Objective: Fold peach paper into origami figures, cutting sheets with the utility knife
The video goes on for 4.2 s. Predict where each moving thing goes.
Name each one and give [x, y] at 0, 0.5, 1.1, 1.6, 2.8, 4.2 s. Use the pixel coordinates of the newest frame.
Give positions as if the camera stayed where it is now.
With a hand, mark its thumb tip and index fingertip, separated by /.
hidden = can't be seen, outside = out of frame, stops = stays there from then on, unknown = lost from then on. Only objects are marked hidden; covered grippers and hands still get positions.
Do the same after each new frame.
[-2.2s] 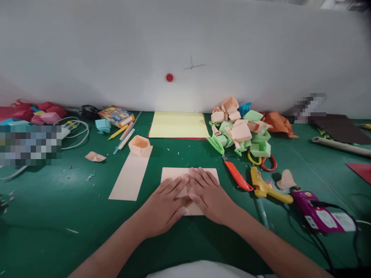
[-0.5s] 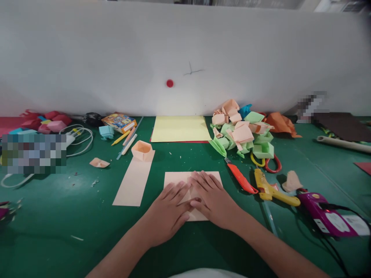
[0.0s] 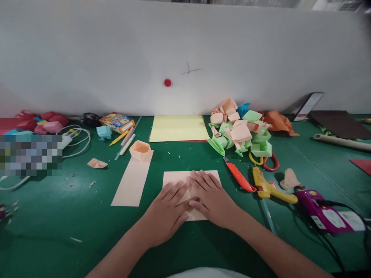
right hand: [191, 202]/[189, 180] [191, 200]/[189, 179] [191, 201]/[190, 178] [191, 201]/[189, 180] [188, 216]/[191, 181] [224, 218]/[204, 194]

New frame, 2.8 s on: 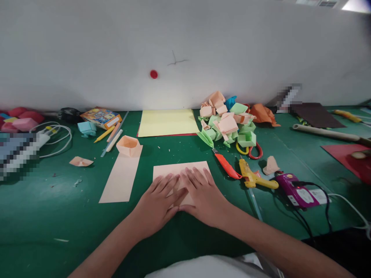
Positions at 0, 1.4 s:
right hand: [177, 207]/[181, 174] [212, 205]/[192, 184]

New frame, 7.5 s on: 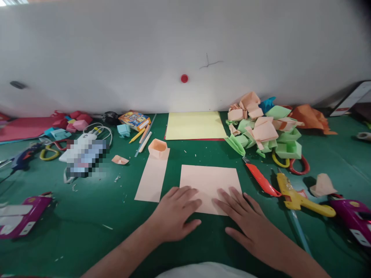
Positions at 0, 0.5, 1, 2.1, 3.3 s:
peach paper sheet: [210, 188] [206, 185] [209, 182] stops
left hand: [196, 217]/[199, 202] [199, 211]/[207, 203] [195, 199]/[194, 194] [184, 190]/[181, 171] [185, 191]/[189, 171]
right hand: [228, 228]/[217, 201] [221, 217]/[212, 195] [222, 214]/[213, 191] [223, 214]/[216, 191] [242, 204]/[251, 177]

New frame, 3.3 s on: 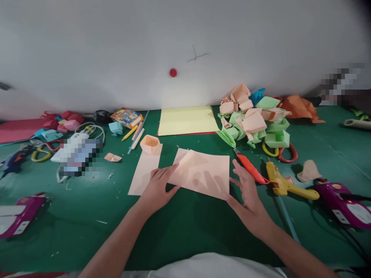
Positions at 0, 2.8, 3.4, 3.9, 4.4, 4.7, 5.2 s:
peach paper sheet: [201, 173] [193, 172] [201, 182] [199, 187] [202, 185] [202, 184] [205, 173]
red utility knife: [250, 168] [250, 168] [250, 168] [250, 168] [247, 158] [257, 175] [240, 187]
left hand: [176, 184]/[179, 164] [204, 201]/[205, 186] [211, 220]/[217, 200] [189, 181]/[196, 170] [190, 177]/[196, 168] [190, 178]/[194, 168] [185, 175]/[186, 172]

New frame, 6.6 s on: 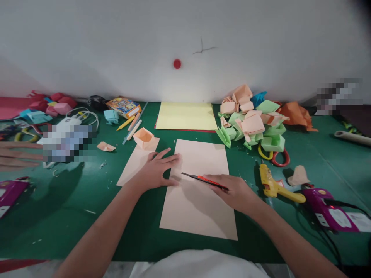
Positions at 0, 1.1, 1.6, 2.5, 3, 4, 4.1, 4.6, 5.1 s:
red utility knife: [208, 181] [181, 175] [180, 174] [177, 177] [179, 178] [183, 178] stops
right hand: [212, 186]/[200, 177] [197, 182]/[185, 175] [198, 182]/[185, 175] stops

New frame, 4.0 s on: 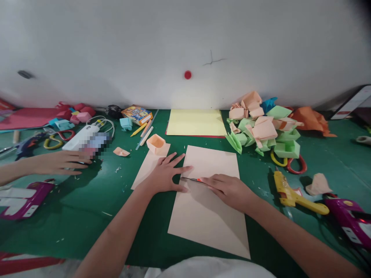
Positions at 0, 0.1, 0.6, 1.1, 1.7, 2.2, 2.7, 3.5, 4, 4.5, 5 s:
red utility knife: [201, 181] [201, 180] [201, 180] [202, 181] [203, 181] [204, 181] [204, 181] [208, 181] [209, 181] [210, 182] [212, 182]
right hand: [211, 187]/[200, 180] [211, 187]/[199, 180] [211, 187]/[199, 180] [212, 187]/[201, 180] [213, 187]/[202, 180] [214, 187]/[203, 180] [215, 187]/[203, 179] [219, 188]/[207, 180] [220, 188]/[208, 181] stops

